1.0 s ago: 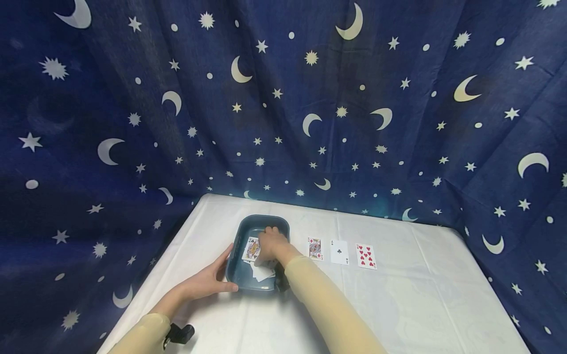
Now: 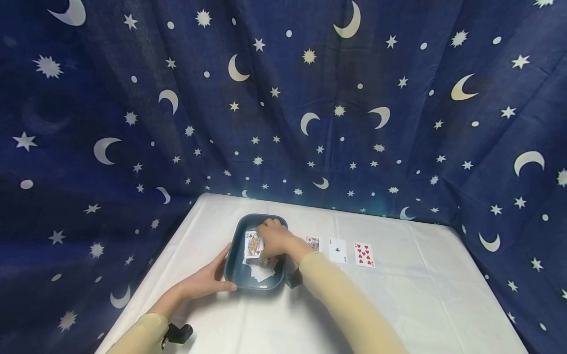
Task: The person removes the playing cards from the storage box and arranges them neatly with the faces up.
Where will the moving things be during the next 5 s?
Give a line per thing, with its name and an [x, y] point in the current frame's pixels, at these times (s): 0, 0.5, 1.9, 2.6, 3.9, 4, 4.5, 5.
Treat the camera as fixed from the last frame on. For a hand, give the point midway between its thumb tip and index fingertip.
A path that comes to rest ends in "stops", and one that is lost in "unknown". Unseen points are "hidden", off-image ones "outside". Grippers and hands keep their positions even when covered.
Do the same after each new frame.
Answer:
queen of clubs card: [254, 245] [280, 231] [381, 251] [390, 257] stops
right hand: [259, 246] [285, 232] [388, 254] [397, 261] [397, 262] [397, 262] [395, 254] [357, 230]

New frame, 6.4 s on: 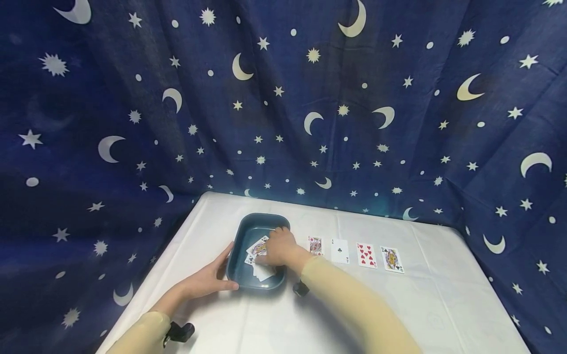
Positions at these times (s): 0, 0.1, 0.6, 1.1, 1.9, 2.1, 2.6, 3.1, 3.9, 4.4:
queen of spades card: [260, 249] [259, 249] [259, 250] [260, 251] [260, 252] [260, 253] [259, 254] [260, 254] [266, 240] [322, 234]
right hand: [265, 255] [265, 254] [264, 255] [266, 257] [267, 256] [266, 255] [266, 256] [267, 256] [272, 241] [327, 237]

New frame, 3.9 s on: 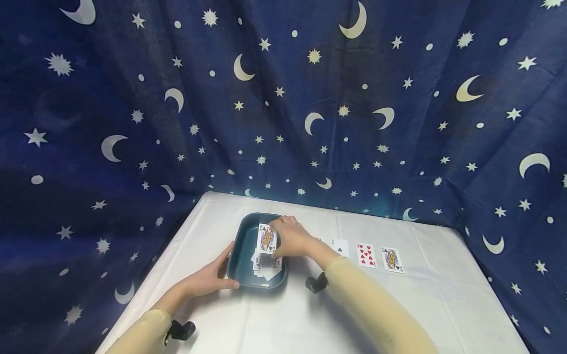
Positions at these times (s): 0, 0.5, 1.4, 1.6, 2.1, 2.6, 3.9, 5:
queen of spades card: [267, 239] [322, 234] [410, 258] [418, 261] stops
right hand: [273, 241] [327, 236] [418, 262] [427, 267] stops

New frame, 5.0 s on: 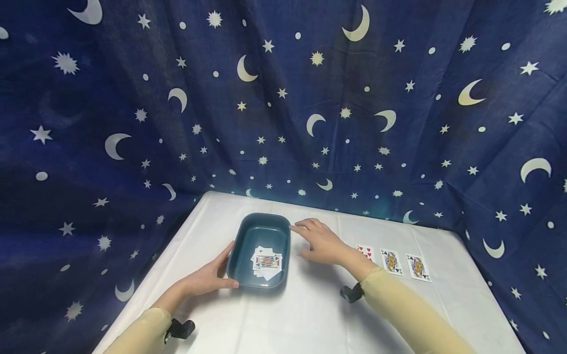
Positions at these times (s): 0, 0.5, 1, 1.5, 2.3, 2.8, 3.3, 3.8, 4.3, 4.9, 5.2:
jack of spades card: [268, 262] [267, 261] [263, 258] [262, 258] [260, 259] [259, 259] [258, 252] [275, 237] [305, 235] [317, 261] [316, 272]
right hand: [296, 240] [272, 257] [265, 265] [266, 263] [262, 261] [262, 263] [264, 255] [280, 238] [311, 236] [324, 264] [323, 274]

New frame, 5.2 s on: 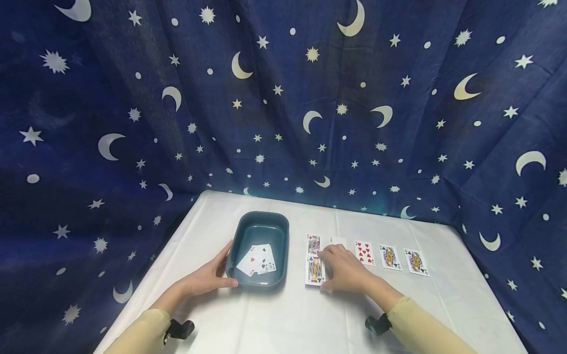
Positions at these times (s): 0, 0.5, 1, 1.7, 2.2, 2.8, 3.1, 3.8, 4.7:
jack of spades card: [315, 269] [314, 278] stops
right hand: [322, 271] [320, 281] [319, 283] [319, 283] [319, 281] [305, 254] [283, 247] [258, 262] [259, 263]

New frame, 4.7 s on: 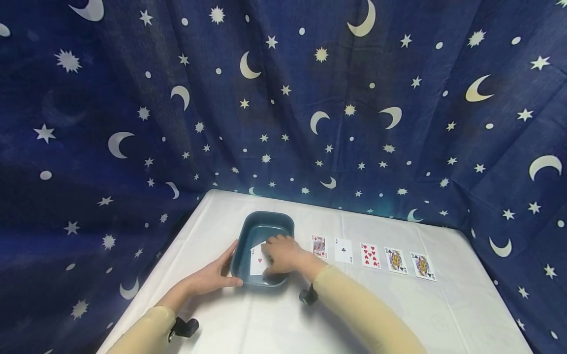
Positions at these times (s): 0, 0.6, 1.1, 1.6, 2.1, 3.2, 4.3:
ace of hearts card: [260, 260] [259, 261] [260, 262] [261, 254] [292, 238] [346, 276] [347, 285]
right hand: [264, 263] [266, 264] [267, 265] [268, 257] [299, 239] [355, 279] [353, 290]

